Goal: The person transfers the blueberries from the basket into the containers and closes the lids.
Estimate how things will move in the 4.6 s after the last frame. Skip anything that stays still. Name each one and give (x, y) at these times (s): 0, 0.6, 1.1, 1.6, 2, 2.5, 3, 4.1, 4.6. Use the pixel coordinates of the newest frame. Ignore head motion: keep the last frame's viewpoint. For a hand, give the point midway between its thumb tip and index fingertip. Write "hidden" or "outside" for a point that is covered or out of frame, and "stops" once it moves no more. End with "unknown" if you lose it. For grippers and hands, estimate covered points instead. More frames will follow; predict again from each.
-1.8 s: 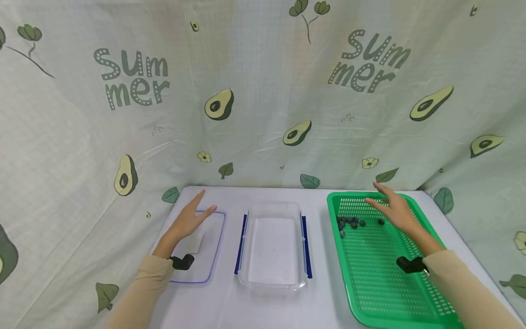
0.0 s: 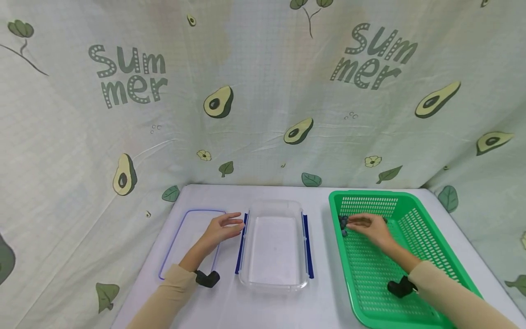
blueberry: (344, 234) (344, 234) (345, 233) (344, 233) (346, 228) (351, 217) (350, 206) (311, 197) (297, 199)
right hand: (354, 225) (350, 232) (349, 235) (348, 237) (351, 231) (356, 220) (355, 209) (315, 199) (301, 201)

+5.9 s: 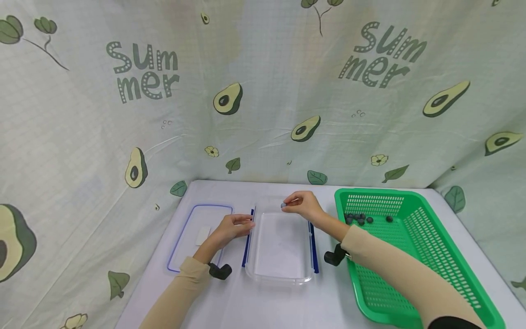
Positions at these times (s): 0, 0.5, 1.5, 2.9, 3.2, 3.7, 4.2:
blueberry: (283, 206) (281, 219) stops
right hand: (285, 208) (287, 209) (314, 191) (363, 205) (362, 210) (356, 220) (353, 223)

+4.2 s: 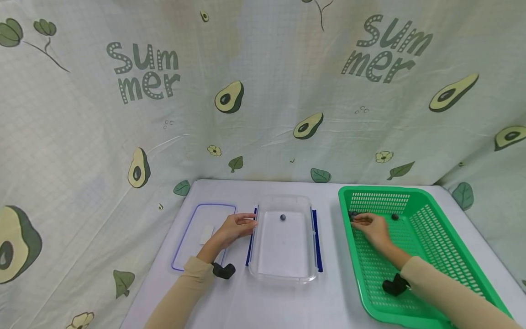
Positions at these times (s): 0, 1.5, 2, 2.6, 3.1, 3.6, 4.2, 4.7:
blueberry: (353, 221) (352, 221) (353, 220) (359, 216) (366, 213) (362, 207) (344, 202) (325, 199)
right hand: (358, 223) (357, 223) (358, 223) (367, 217) (373, 213) (368, 209) (349, 203) (329, 200)

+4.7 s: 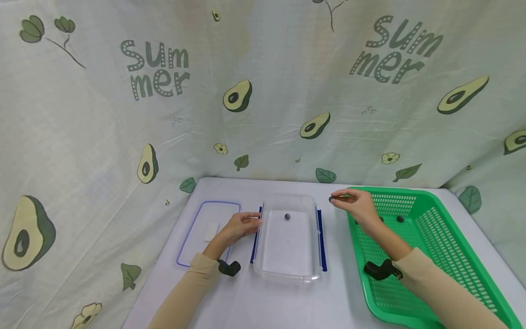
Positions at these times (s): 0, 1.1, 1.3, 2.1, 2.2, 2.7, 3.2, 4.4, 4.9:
blueberry: (331, 198) (306, 199) (304, 201) (301, 218) stops
right hand: (335, 200) (310, 201) (307, 202) (307, 206) (308, 206) (312, 203) (323, 196) (360, 194) (368, 204)

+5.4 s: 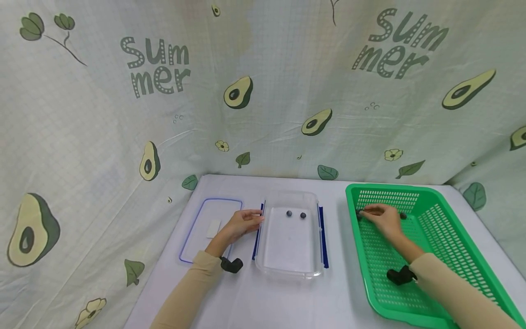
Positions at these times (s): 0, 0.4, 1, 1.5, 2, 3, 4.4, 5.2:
blueberry: (359, 218) (359, 218) (359, 216) (359, 215) (358, 214) (359, 208) (331, 201) (311, 208)
right hand: (368, 212) (365, 215) (364, 217) (363, 218) (363, 215) (367, 205) (336, 203) (315, 210)

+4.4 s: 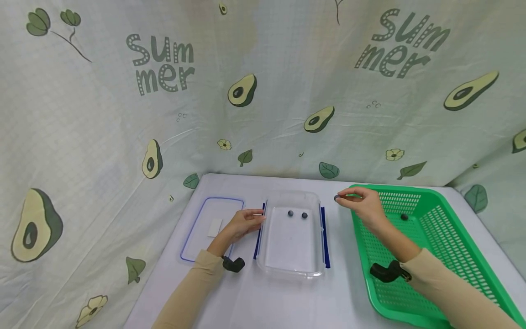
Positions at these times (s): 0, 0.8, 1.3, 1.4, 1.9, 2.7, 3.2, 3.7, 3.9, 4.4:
blueberry: (336, 197) (315, 204) (311, 206) (309, 207) (300, 208) stops
right hand: (341, 199) (320, 206) (314, 209) (315, 209) (317, 205) (346, 197) (365, 200) (378, 202) (381, 204) (385, 213)

